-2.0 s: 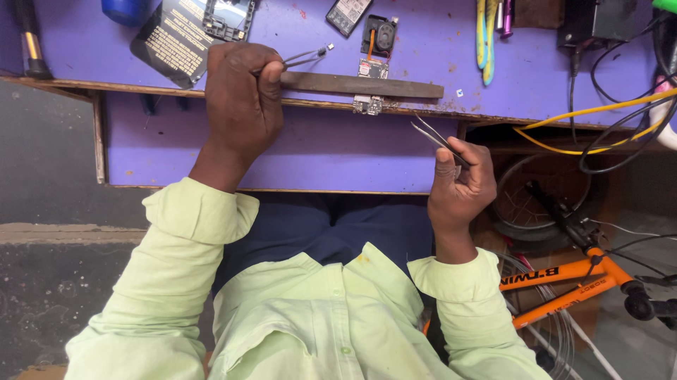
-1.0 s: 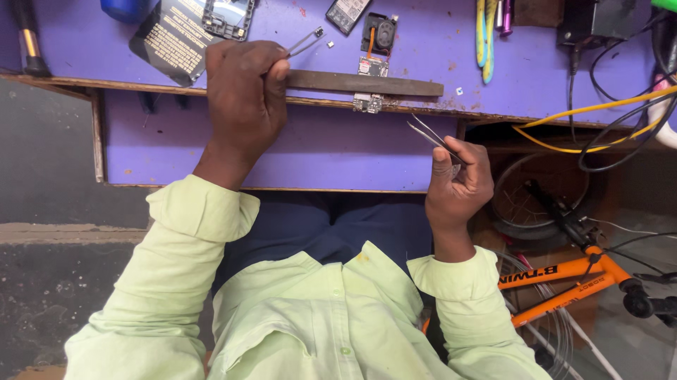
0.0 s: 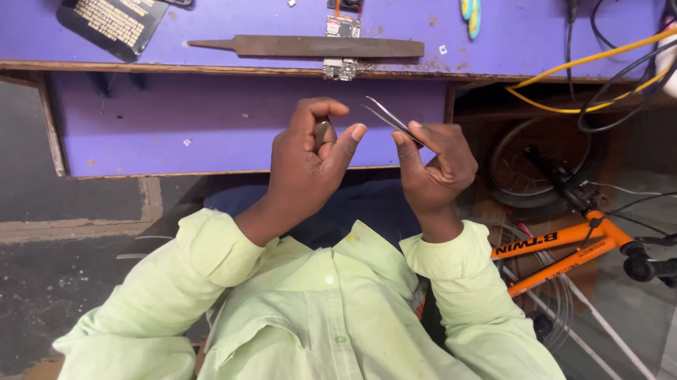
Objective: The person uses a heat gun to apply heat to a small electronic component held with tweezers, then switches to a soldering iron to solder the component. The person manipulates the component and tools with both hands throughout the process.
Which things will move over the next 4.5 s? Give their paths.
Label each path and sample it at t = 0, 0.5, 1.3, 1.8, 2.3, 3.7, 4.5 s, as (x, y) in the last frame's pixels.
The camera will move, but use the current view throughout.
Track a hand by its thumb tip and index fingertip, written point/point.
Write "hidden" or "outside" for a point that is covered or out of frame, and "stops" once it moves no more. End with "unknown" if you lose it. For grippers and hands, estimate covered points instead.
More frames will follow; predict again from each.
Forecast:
curved silver tweezers with flat handle: (322, 133) (323, 129) (285, 124) stops
thin dark metal tweezers: (395, 121) (380, 129) (384, 118) (385, 117) (386, 102) (378, 99) (394, 97)
left hand: (354, 130)/(339, 114) (350, 115)/(348, 107) (366, 345)/(375, 338) outside outside (304, 73)/(284, 64) (287, 55)/(276, 27)
right hand: (395, 134)/(414, 126) (386, 144)/(401, 137) (381, 126)/(389, 119) (381, 121)/(391, 120) (387, 126)/(395, 113) (374, 131)/(386, 111) (392, 120)/(396, 111)

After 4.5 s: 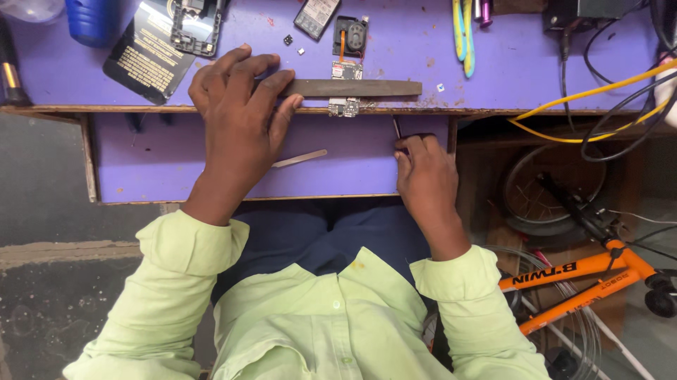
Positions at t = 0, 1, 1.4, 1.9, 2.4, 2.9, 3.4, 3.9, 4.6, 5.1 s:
curved silver tweezers with flat handle: (296, 159) (301, 167) (301, 168) (307, 163) (258, 137) (244, 138) (278, 149) (260, 114) (313, 50) (313, 49)
thin dark metal tweezers: (399, 132) (395, 147) stops
yellow soldering iron: hidden hidden hidden outside outside (561, 131) (502, 142) (503, 143) (508, 160) (507, 157)
left hand: (297, 102)/(286, 79) (296, 187)/(291, 169) (295, 172)/(290, 163) (316, 184)/(308, 159) (263, 134)/(264, 123) (235, 137)/(241, 131) (287, 147)/(275, 146) (268, 115)/(249, 106) (323, 47)/(304, 50) (324, 44)/(304, 40)
right hand: (398, 154)/(401, 145) (406, 147)/(419, 147) (464, 136)/(486, 123) outside outside (600, 124)/(575, 115) (513, 150)/(517, 132) (507, 144)/(500, 124) (510, 173)/(510, 145) (500, 165)/(509, 142)

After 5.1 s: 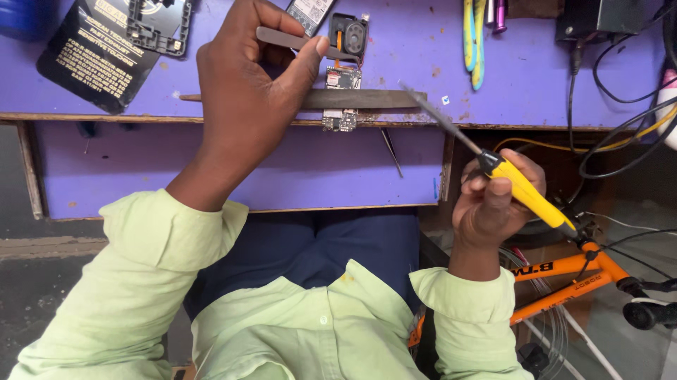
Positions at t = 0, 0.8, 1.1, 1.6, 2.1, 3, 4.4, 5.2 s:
curved silver tweezers with flat handle: (305, 44) (298, 41) (297, 44) (297, 45) (294, 45) (296, 47) (293, 47) (289, 46)
yellow soldering iron: (508, 175) (497, 166) (477, 156) (468, 152) (463, 148) stops
left hand: (319, 40)/(294, 33) (313, 34)/(290, 35) (312, 35)/(287, 32) (310, 40)/(285, 39) (311, 39)/(283, 39) stops
right hand: (502, 185)/(510, 158) (473, 163)/(509, 137) (453, 150)/(486, 124) (442, 141)/(474, 119) (436, 137)/(467, 118) (434, 137)/(464, 117) (429, 138)/(460, 119) (435, 141)/(463, 122)

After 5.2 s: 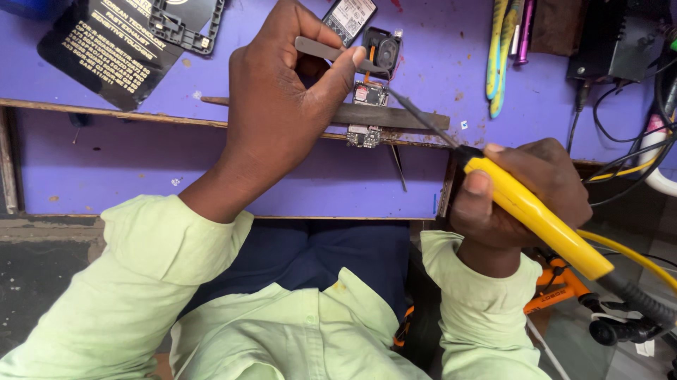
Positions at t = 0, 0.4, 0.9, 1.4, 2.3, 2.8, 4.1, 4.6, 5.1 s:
curved silver tweezers with flat handle: (338, 55) (339, 51) (328, 41) (342, 71) (343, 81) stops
yellow soldering iron: (496, 177) (502, 179) (509, 181) (510, 181) (505, 181) (496, 179) (503, 179) (495, 174) (493, 175)
left hand: (359, 49)/(330, 44) (359, 45)/(331, 42) (352, 38)/(324, 36) (355, 68)/(323, 70) (361, 74)/(333, 81) stops
right hand: (478, 170)/(501, 151) (483, 171)/(506, 149) (489, 172)/(513, 150) (492, 175)/(515, 151) (484, 176)/(508, 152) (476, 168)/(500, 150) (483, 171)/(508, 150) (473, 164)/(500, 146) (473, 164)/(498, 146)

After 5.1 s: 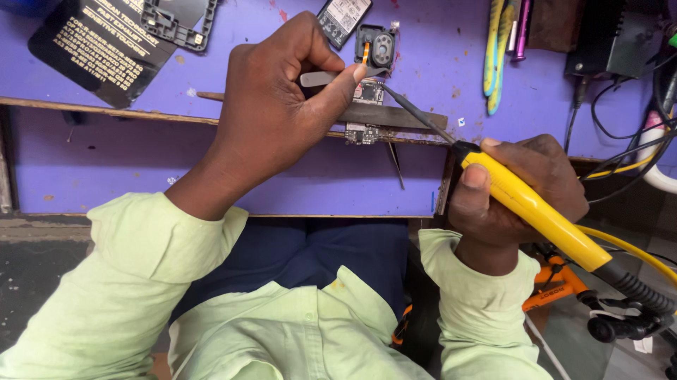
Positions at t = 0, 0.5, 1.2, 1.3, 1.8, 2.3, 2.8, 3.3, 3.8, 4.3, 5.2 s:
curved silver tweezers with flat handle: (340, 77) (339, 77) (341, 71) (332, 64) (303, 62) (300, 63) (310, 67) (314, 75) stops
yellow soldering iron: (492, 173) (491, 172) (508, 177) (508, 181) (514, 181) (554, 147) (529, 156) (531, 157) (510, 159) (507, 157) (511, 151)
left hand: (358, 68)/(330, 76) (356, 70)/(327, 77) (362, 66)/(329, 68) (353, 61)/(322, 65) (319, 56)/(295, 59) (318, 56)/(293, 58) (324, 61)/(301, 61) (329, 69)/(309, 70) (332, 72)/(306, 78) (332, 73)/(309, 79) (332, 71)/(309, 71)
right hand: (472, 162)/(497, 144) (472, 162)/(495, 142) (487, 169)/(513, 148) (490, 174)/(513, 149) (498, 183)/(525, 154) (570, 153)/(569, 130) (534, 158)/(547, 135) (538, 162)/(552, 141) (507, 168)/(533, 143) (502, 162)/(531, 138) (511, 154)/(531, 134)

